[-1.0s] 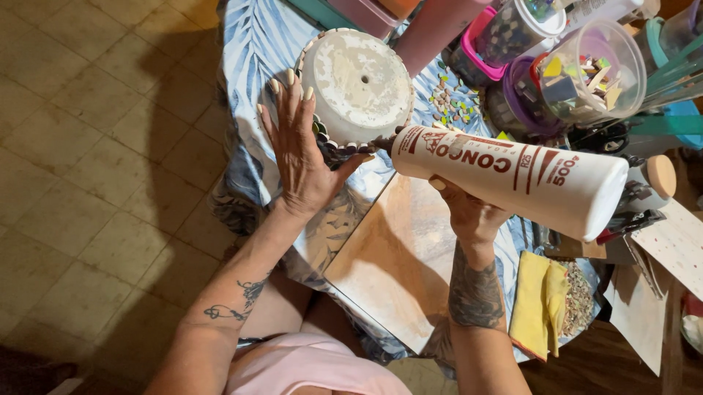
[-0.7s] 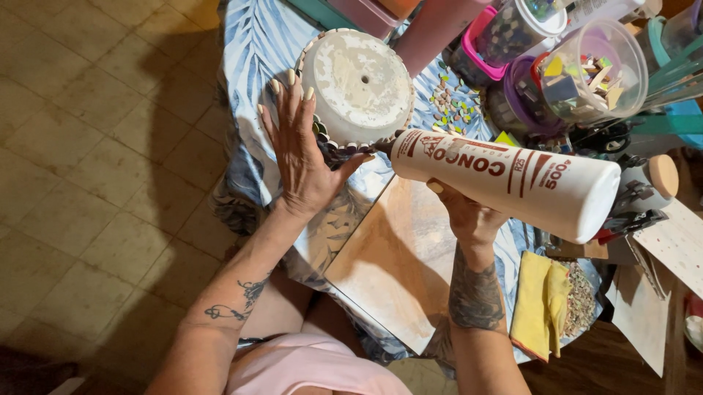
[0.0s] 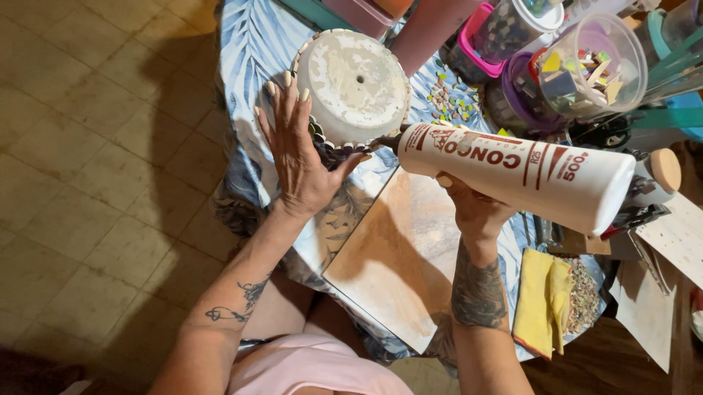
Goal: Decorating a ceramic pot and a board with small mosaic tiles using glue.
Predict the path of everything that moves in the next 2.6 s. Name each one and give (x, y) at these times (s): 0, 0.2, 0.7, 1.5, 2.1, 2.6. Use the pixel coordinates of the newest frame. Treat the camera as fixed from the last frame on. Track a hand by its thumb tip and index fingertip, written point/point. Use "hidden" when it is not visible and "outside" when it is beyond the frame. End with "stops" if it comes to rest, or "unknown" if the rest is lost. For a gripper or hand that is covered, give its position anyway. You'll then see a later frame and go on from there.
white glue bottle with red lettering: (512, 171) (513, 169) (507, 176) (531, 128) (538, 170) (527, 257)
left hand: (369, 153)/(305, 95) (368, 150)/(305, 97) (370, 153)/(306, 96) (367, 171)/(315, 103) (355, 175)/(321, 105) (375, 195)/(359, 147)
right hand: (444, 174)/(476, 158) (447, 177)/(494, 166) (440, 177)/(432, 186) (479, 145)/(507, 130) (554, 174)/(524, 157) (520, 270)/(534, 260)

